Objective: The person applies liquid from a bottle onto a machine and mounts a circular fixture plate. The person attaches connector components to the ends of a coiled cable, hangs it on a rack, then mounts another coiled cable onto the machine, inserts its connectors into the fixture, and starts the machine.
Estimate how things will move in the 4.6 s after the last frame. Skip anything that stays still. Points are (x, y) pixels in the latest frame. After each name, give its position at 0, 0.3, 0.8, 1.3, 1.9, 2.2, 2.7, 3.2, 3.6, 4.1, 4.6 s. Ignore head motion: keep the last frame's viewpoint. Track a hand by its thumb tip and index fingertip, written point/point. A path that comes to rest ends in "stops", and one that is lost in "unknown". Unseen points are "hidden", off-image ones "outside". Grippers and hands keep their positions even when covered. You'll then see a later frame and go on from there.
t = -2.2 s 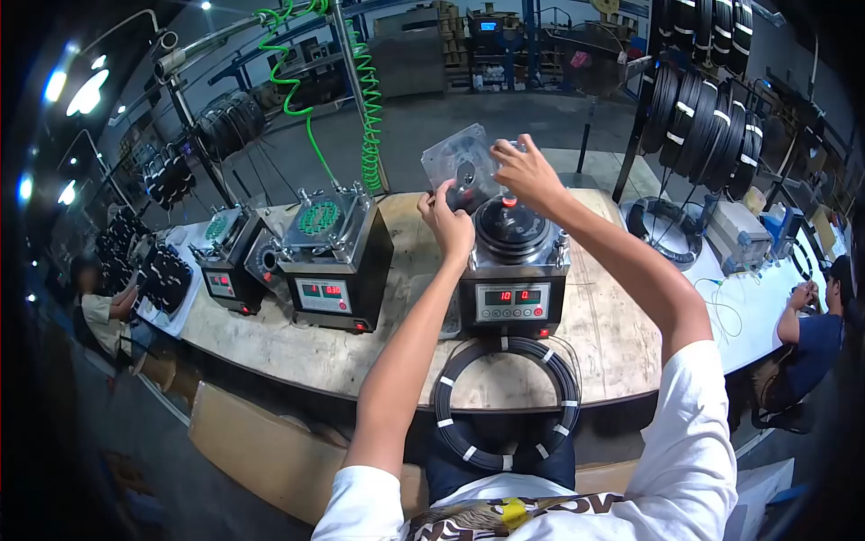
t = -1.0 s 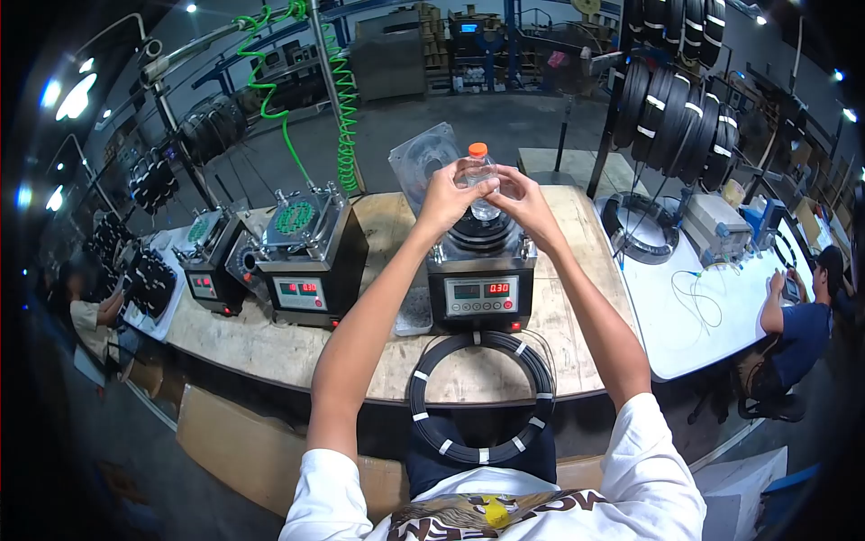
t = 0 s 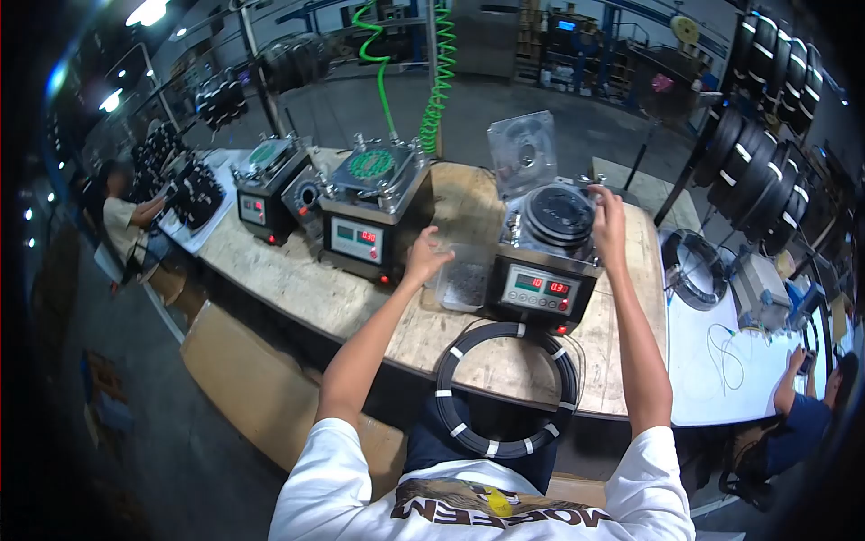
metal fixture plate with blue ring: (522, 153) (525, 151) (572, 157) (571, 174) (562, 199) stops
left hand: (451, 255)/(435, 230) (508, 167)/(498, 154) (532, 176)/(544, 155) (540, 192)/(538, 138) (527, 194)/(520, 178) (523, 200)/(520, 191) (537, 234)/(526, 190) (563, 187)/(554, 160) (548, 172)/(544, 158) (479, 320)/(482, 315) (490, 330)/(488, 320)
right hand: (599, 206)/(592, 189) (595, 208)/(592, 190) (590, 175)/(587, 181) (605, 179)/(604, 165) (595, 202)/(599, 190) (593, 208)/(598, 202) (584, 245)/(601, 214) (580, 182)/(586, 174) (592, 186)/(591, 173) (563, 346)/(568, 338) (553, 358)/(563, 348)

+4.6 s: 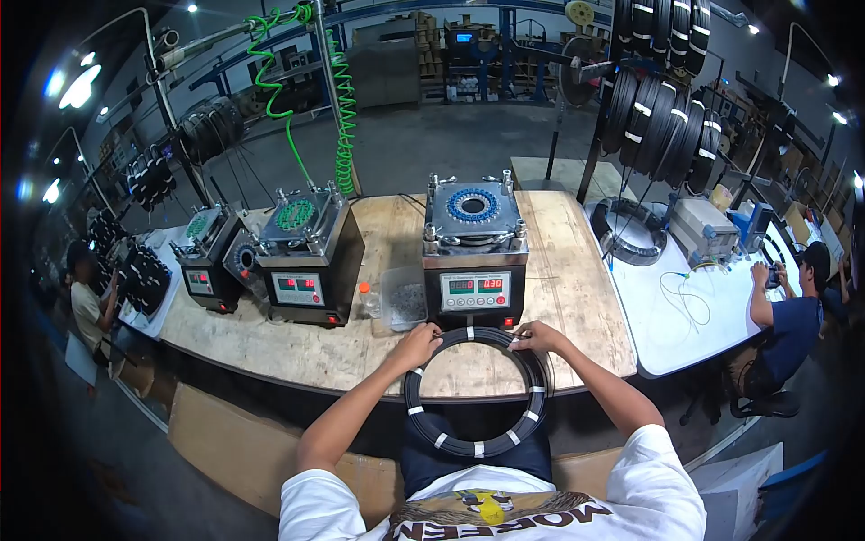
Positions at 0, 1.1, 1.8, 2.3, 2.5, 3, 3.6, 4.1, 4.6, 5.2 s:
left hand: (440, 340)/(436, 332) (443, 344)/(437, 335) (447, 349)/(443, 339) (446, 353)/(438, 347) (446, 355)/(436, 354) (450, 359)/(442, 360) (443, 324)/(442, 322) (459, 312)/(458, 305) (459, 320)/(454, 287) (405, 293)/(405, 282)
right hand: (509, 349)/(517, 338) (506, 344)/(505, 329) (504, 345)/(499, 332) (503, 347)/(497, 333) (504, 340)/(502, 330) (498, 351)/(495, 345) (500, 327)/(499, 321) (484, 305)/(487, 297) (468, 309)/(464, 305) (469, 320)/(463, 322)

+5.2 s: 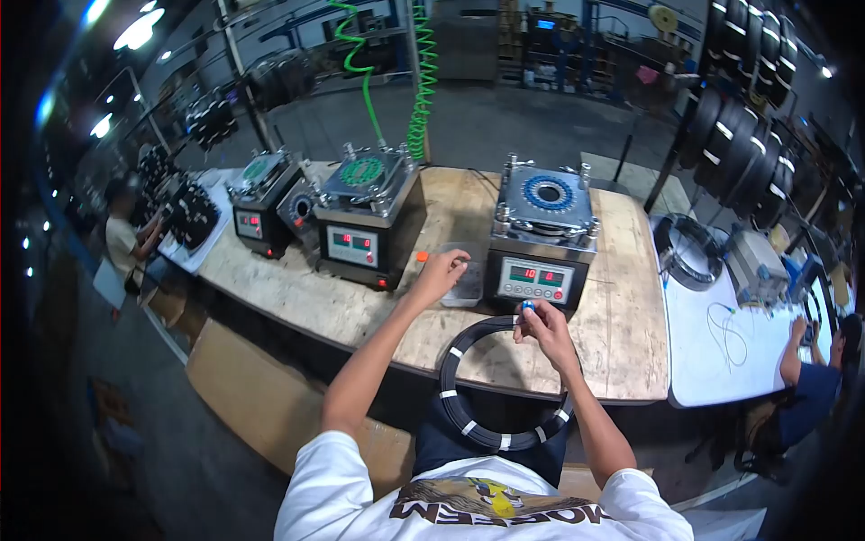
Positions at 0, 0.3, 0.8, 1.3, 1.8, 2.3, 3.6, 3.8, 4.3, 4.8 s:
left hand: (464, 270)/(466, 259) (464, 287)/(470, 281) (458, 282)/(462, 279) (488, 285)/(492, 282) (515, 304)/(519, 299) (516, 304)/(521, 300) (460, 286)/(462, 282) (461, 286)/(461, 282) (476, 276)/(476, 273) (518, 300)/(520, 296)

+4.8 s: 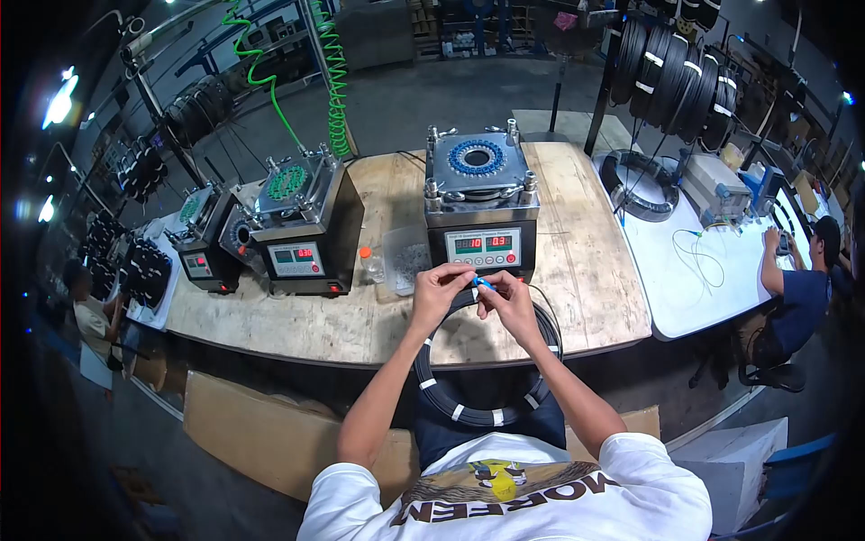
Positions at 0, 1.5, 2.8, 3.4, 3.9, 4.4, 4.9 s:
left hand: (468, 274)/(470, 268) (474, 288)/(474, 269) (470, 294)/(476, 292) (468, 296)/(473, 291) (475, 288)/(478, 283) (470, 304)/(476, 289) (424, 316)/(424, 297)
right hand: (482, 286)/(480, 285) (483, 284)/(478, 281) (483, 299)/(478, 289) (479, 298)/(477, 292) (486, 286)/(485, 278) (502, 320)/(501, 314) (550, 305)/(544, 288)

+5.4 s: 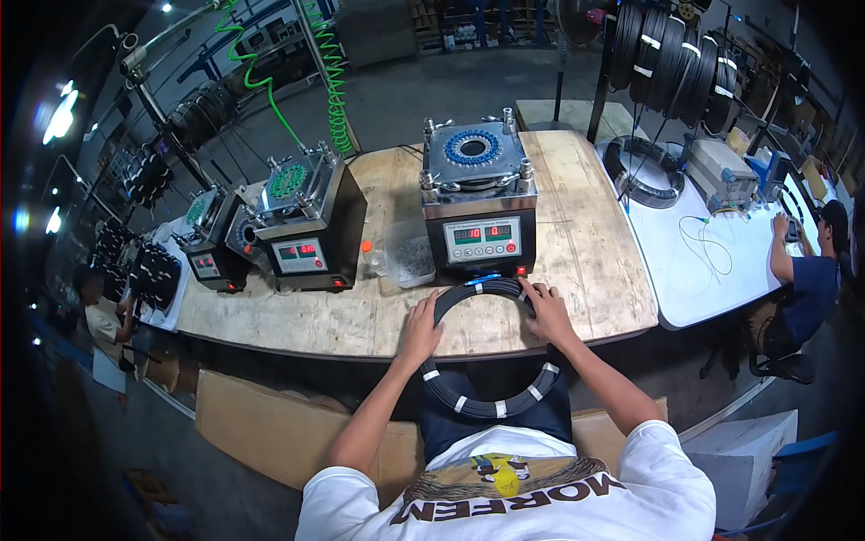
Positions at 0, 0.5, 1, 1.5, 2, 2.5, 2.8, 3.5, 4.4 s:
black cable coil with white tape and blue connectors: (489, 346) (487, 359) (492, 363) (579, 315) (718, 78) (769, 14) hidden hidden outside
left hand: (445, 324)/(435, 290) (440, 324)/(425, 289) (449, 316)/(441, 300) (474, 260)/(462, 237) (595, 62)/(580, 39) outside unknown
right hand: (529, 321)/(523, 279) (531, 322)/(525, 282) (528, 313)/(528, 285) (588, 259)/(596, 227) (706, 119)/(718, 92) (790, 50)/(794, 44) unknown

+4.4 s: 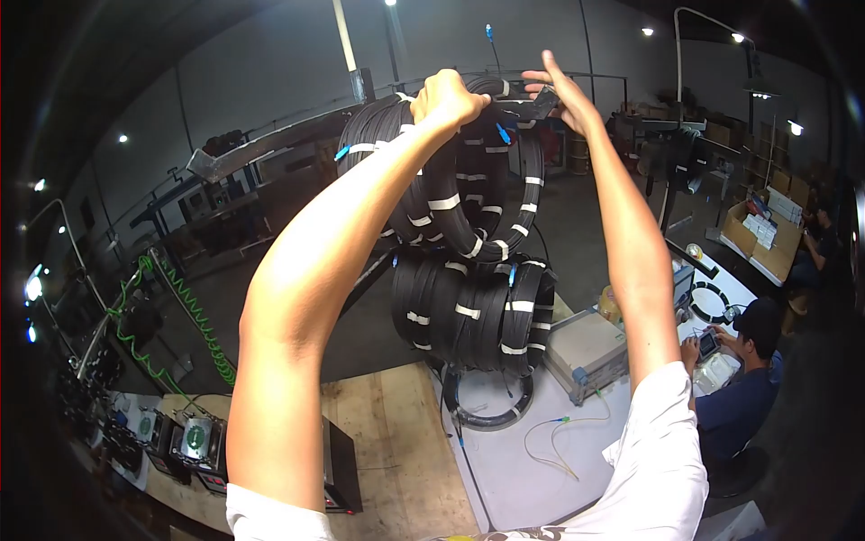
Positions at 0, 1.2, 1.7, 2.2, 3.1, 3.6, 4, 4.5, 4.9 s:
black cable coil with white tape and blue connectors: (482, 168) (490, 177) (480, 174) (503, 158) (159, 270) hidden hidden hidden hidden
left hand: (490, 101)/(460, 109) (489, 140)/(475, 86) (470, 219)/(445, 154) (395, 306)/(392, 259) (163, 448)/(167, 432) (151, 490)/(150, 477) (133, 466)/(134, 457) (110, 454)/(109, 445) (110, 447)/(108, 440)
right hand: (546, 53)/(527, 76) (510, 214)/(533, 207) (490, 206)/(501, 199) (526, 206)/(531, 200) (206, 420)/(206, 418) (168, 457)/(165, 455) (153, 448)/(151, 445) (130, 440)/(127, 435) (120, 434)/(117, 428)

